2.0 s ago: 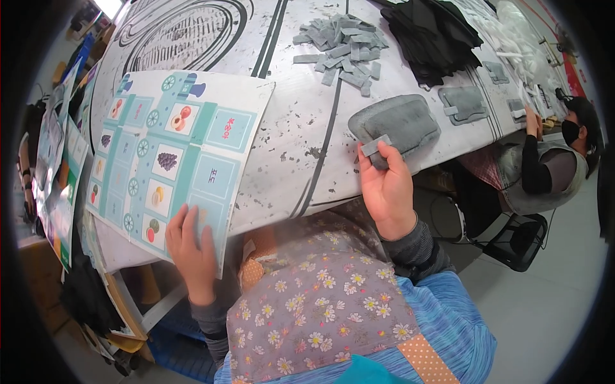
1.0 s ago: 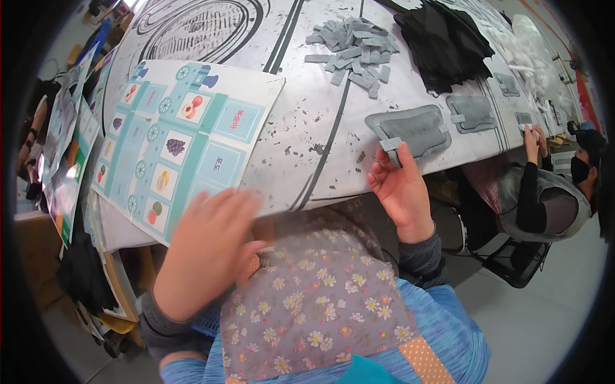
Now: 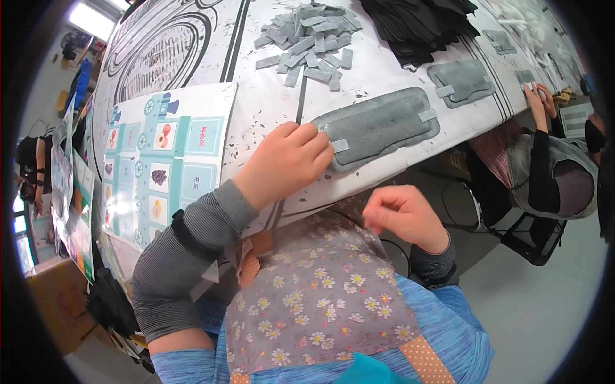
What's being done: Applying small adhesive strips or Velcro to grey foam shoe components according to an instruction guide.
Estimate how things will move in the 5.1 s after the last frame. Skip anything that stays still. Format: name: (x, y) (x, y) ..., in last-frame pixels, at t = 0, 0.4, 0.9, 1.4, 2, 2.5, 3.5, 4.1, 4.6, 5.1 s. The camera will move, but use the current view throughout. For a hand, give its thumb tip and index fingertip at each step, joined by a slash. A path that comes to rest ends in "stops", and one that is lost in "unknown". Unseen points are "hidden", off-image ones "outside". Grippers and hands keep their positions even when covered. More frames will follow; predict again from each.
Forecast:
grey foam pad: (376, 128) (361, 139) stops
teal fruit-train printed sheet: (161, 168) (161, 168) (167, 182) (158, 193) (163, 129) (164, 116) (61, 210) stops
teal fruit-train printed sheet: (65, 163) (65, 163) (65, 163) (65, 163) (65, 163) (61, 166) (29, 214) (176, 176) (183, 179) (172, 196)
grey foam pad: hidden hidden hidden (49, 218) (49, 218) (54, 201) hidden (115, 170) (123, 173) (121, 174)
pile of grey foam pads: hidden hidden hidden (54, 171) (54, 171) (59, 154) hidden (169, 174) (175, 179) (168, 187)
left hand: (314, 160)/(321, 151) (289, 189)/(305, 165) (159, 260)/(161, 263) (182, 274)/(177, 255) (87, 217)/(92, 204) (76, 192)/(70, 192) (58, 275)/(47, 261) (130, 265)/(120, 243) (127, 276)/(125, 267) (139, 280)/(135, 274)
right hand: (366, 205)/(367, 218) (386, 177)/(385, 182) (310, 221)/(324, 226) (276, 165)/(258, 182) (290, 155)/(278, 126) (291, 124)/(285, 89) (84, 177)/(96, 176) (264, 58)/(276, 68) (278, 57)/(278, 45) (276, 54)/(275, 47)

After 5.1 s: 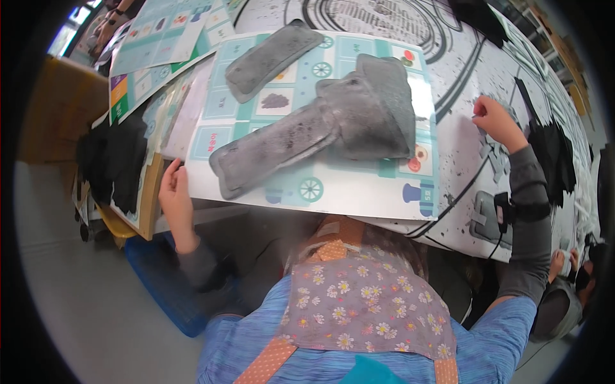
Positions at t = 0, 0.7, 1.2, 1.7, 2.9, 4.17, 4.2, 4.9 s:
grey foam pad: (274, 60) (268, 65) (272, 68) (272, 68) (272, 68) (268, 47) (268, 47) (272, 57)
small grey Velcro strip: hidden (345, 36) (303, 25) (312, 42) (309, 48) (294, 21) (296, 20) (305, 29)
left hand: (183, 169)/(180, 159) (194, 188)/(192, 175) (189, 193)/(188, 182) (190, 199)/(190, 188) (191, 199)/(191, 187) (202, 194)/(194, 177) stops
right hand: (475, 119)/(477, 114) (351, 25)/(352, 24) (308, 17)/(310, 19) (316, 33)/(319, 36) (306, 47)/(311, 39) outside/(288, 18) outside/(289, 19) (300, 30)/(297, 28)

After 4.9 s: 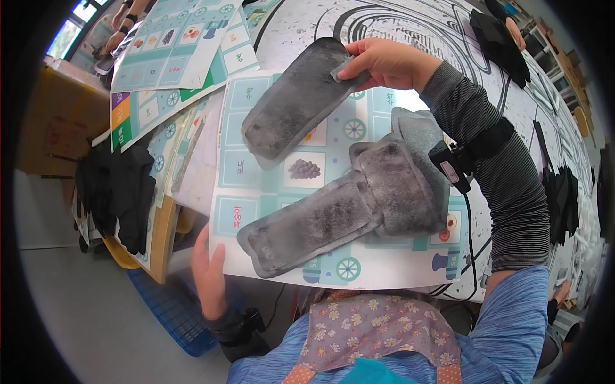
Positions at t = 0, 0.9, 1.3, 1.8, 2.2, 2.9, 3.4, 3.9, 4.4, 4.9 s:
teal fruit-train printed sheet: (338, 179) (318, 143) (335, 146) stops
grey foam pad: (301, 102) (447, 66) (422, 253) (417, 255) (419, 256) (416, 247) stops
pile of grey foam pads: (363, 194) (330, 136) (343, 117) stops
small grey Velcro strip: (341, 71) (444, 220) (464, 271) (452, 272) (450, 275) (446, 276) (451, 279) (451, 279) (451, 279) hidden
small grey Velcro strip: hidden hidden hidden hidden hidden hidden hidden hidden (510, 216) (402, 296)
left hand: (221, 247)/(214, 226) (203, 209)/(198, 194) (282, 249)/(272, 241) (345, 272)/(352, 272) (401, 294)/(418, 289) (426, 285)/(440, 277) (445, 291)/(466, 282) (361, 269)/(375, 257) (338, 257)/(345, 246) (367, 301)/(371, 291)
right hand: (337, 75)/(331, 67) (574, 81)/(565, 74) (459, 272)/(478, 251) (448, 277)/(490, 255) (447, 277)/(493, 258) (461, 295)/(494, 271) (502, 281)/(507, 274) (503, 210)/(508, 210) (511, 231)/(514, 220) (412, 292)/(409, 286)

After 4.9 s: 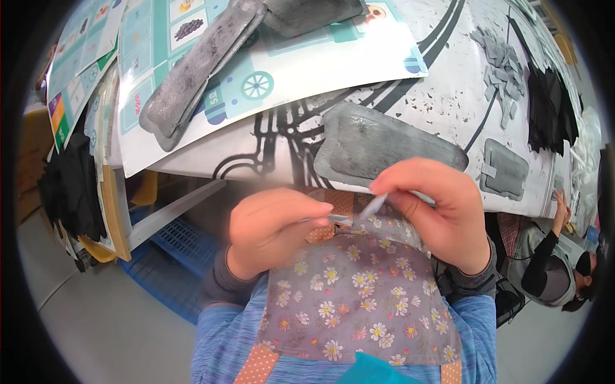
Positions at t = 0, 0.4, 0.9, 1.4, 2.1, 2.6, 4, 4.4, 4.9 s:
small grey Velcro strip: (373, 206) (333, 155) (327, 153) (317, 177) (344, 196) (340, 190) (343, 171) (356, 173) (353, 169)
small grey Velcro strip: (332, 219) (314, 192) (300, 188) (305, 192) (317, 213) (318, 206) (312, 188) (315, 189) (320, 187)
left hand: (326, 222)/(326, 205) (317, 195)/(299, 193) (308, 188)/(290, 186) (304, 191)/(305, 183) (320, 216)/(325, 205) (309, 204)/(324, 199) (308, 189)/(323, 184) stops
right hand: (388, 199)/(380, 188) (353, 156)/(368, 137) (348, 162)/(358, 140) (348, 190)/(339, 151) (342, 208)/(352, 198) (351, 199)/(340, 191) (345, 185)/(338, 169) (338, 196)/(344, 166) (350, 179)/(353, 174)

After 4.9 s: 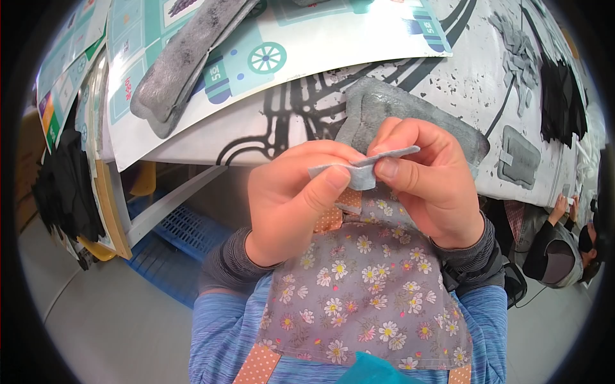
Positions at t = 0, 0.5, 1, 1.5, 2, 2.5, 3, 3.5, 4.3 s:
small grey Velcro strip: (386, 156) (367, 152) (372, 165) (377, 160) (379, 167) (379, 166) (368, 119) (492, 95) (371, 134)
small grey Velcro strip: (346, 175) (326, 167) (330, 176) (333, 168) (337, 172) (340, 167) (319, 162) (333, 157) (343, 182)
left hand: (337, 176)/(354, 172) (307, 168)/(340, 163) (315, 169)/(341, 181) (318, 165)/(349, 160) (327, 164)/(355, 168) (328, 159)/(353, 164) (316, 163)/(314, 154) (323, 160)/(317, 157) (326, 176)/(313, 181)
right hand: (384, 167)/(387, 160) (389, 201)/(418, 166) (420, 209)/(431, 216) (415, 178)/(420, 162) (412, 191)/(402, 177) (404, 194)/(403, 185) (396, 119)/(400, 125) (515, 112)/(505, 111) (396, 131)/(402, 137)

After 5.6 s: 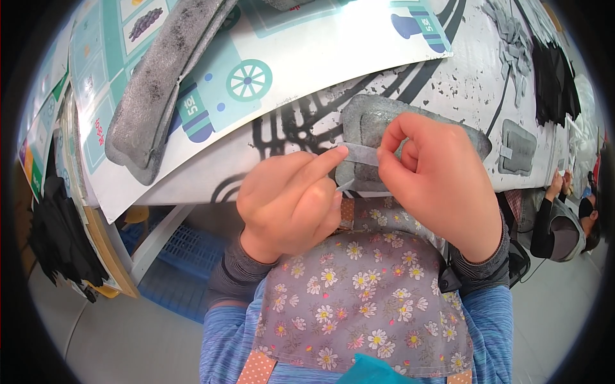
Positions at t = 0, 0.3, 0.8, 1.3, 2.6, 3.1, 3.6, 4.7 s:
grey foam pad: (404, 139) (404, 139) (404, 139) (404, 139) (394, 142) (414, 144) (569, 148) (555, 152)
small grey Velcro strip: (475, 174) (475, 174) (475, 174) (475, 174) (456, 169) (471, 173) (578, 195) hidden
small grey Velcro strip: (359, 154) (361, 152) (362, 151) (360, 150) (352, 147) (390, 156) (551, 115) (548, 140)
small grey Velcro strip: (345, 185) (350, 184) (348, 181) hidden hidden (298, 175) (286, 176) (281, 158)
left hand: (331, 187)/(318, 193) (334, 186)/(320, 192) (332, 184)/(321, 189) (320, 180)/(322, 180) (324, 173)/(329, 155) (279, 176)/(297, 155) (269, 177)/(284, 161) (268, 155)/(280, 146)
right hand: (393, 156)/(400, 158) (395, 153)/(399, 145) (416, 204)/(382, 155) (440, 215)/(444, 198) (475, 175)/(479, 179) (484, 180)/(494, 142) (582, 189)/(583, 182) (545, 162)/(542, 160)

